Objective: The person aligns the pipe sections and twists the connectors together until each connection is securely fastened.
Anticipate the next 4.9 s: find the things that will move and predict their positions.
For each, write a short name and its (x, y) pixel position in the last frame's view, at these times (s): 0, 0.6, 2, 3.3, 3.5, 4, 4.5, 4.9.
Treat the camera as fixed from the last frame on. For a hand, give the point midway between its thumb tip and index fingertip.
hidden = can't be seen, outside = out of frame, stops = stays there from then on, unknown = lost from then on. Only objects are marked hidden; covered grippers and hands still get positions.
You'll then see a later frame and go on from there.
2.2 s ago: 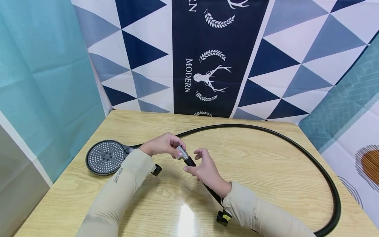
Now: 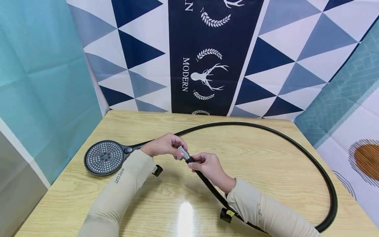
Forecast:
left hand: (191, 154) (190, 153) (190, 150) (190, 151) (190, 151) (190, 150) (189, 147) (188, 145)

